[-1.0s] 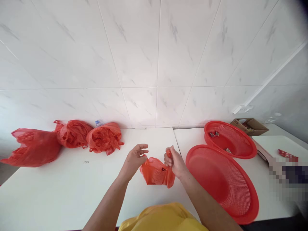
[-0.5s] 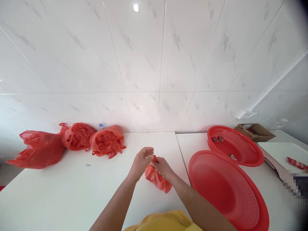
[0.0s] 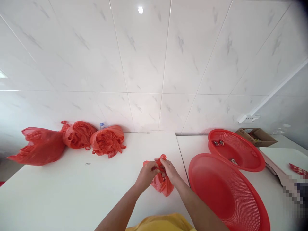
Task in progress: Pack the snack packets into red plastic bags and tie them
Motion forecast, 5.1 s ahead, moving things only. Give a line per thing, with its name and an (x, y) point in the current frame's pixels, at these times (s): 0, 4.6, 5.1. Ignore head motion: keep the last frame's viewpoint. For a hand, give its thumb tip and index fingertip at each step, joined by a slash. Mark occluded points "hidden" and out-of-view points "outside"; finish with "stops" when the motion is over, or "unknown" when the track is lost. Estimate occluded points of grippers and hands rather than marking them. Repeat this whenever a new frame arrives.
red plastic bag of snacks: (161, 178) (81, 182) (81, 182)
bunch of empty red plastic bags: hidden (121, 153) (132, 160)
left hand: (157, 170)/(158, 172) (125, 167)/(118, 159) unknown

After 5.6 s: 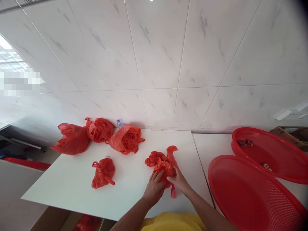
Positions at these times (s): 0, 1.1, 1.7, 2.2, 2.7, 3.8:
bunch of empty red plastic bags: (159, 165) (142, 146) (145, 149) stops
red plastic bag: (172, 160) (184, 173) (177, 177) (175, 184) (175, 177) (174, 178)
left hand: (162, 187)/(167, 182) (149, 157)/(149, 150) (173, 177)/(171, 181) (178, 178)/(175, 180) unknown
right hand: (170, 174)/(172, 167) (207, 176)/(202, 171) (202, 184)/(201, 177) (186, 191)/(184, 190) (199, 177)/(199, 178) (186, 188)/(182, 175)

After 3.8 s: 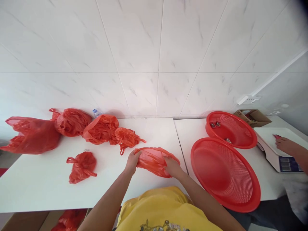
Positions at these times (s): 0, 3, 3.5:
red plastic bag: (156, 161) (155, 158) (148, 159)
red plastic colander basket: (225, 174) hidden (249, 146)
left hand: (141, 151)/(141, 152) (138, 156)/(141, 156) (132, 159)/(133, 158)

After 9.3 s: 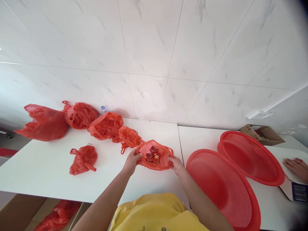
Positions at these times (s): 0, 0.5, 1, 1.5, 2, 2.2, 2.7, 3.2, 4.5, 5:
red plastic bag: (154, 156) (163, 151) (161, 162) (154, 158) (154, 172) (155, 172) (156, 159) (156, 156) hidden (155, 157)
left hand: (143, 153)/(143, 148) (148, 141)/(149, 136) (140, 141)/(141, 136) (136, 146)/(141, 142) (151, 154)/(153, 155) (152, 154)/(153, 152) (150, 148)/(152, 150) (152, 144)/(152, 146) unknown
right hand: (168, 155)/(168, 155) (184, 155)/(185, 159) (187, 158)/(188, 163) (173, 144)/(171, 146) (155, 156)/(153, 153) (153, 153)/(156, 160) (157, 146)/(156, 154) (159, 144)/(156, 141) unknown

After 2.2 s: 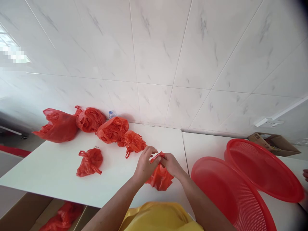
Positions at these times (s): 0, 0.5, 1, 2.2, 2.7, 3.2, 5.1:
red plastic bag: (160, 176) (161, 163) (161, 160) hidden (160, 162) (161, 164) (97, 168)
left hand: (158, 158)/(159, 156) (155, 153)/(157, 154) (157, 149)/(157, 151) unknown
right hand: (158, 157)/(162, 165) (163, 150)/(161, 159) (164, 149)/(161, 146) unknown

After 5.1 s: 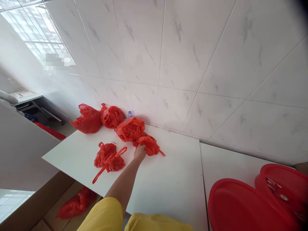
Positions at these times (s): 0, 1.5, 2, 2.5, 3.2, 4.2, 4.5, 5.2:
bunch of empty red plastic bags: (149, 144) (146, 158) stops
red plastic bag: hidden (153, 148) (170, 183) (175, 188) (170, 176) (165, 159) (165, 152) (174, 168)
left hand: (146, 151)/(147, 147) (140, 145)/(140, 145) (165, 197)/(170, 187) (174, 195)/(176, 181) (165, 163)/(165, 164) (165, 152)/(161, 154) (163, 148)/(160, 150) (157, 168)/(158, 163)

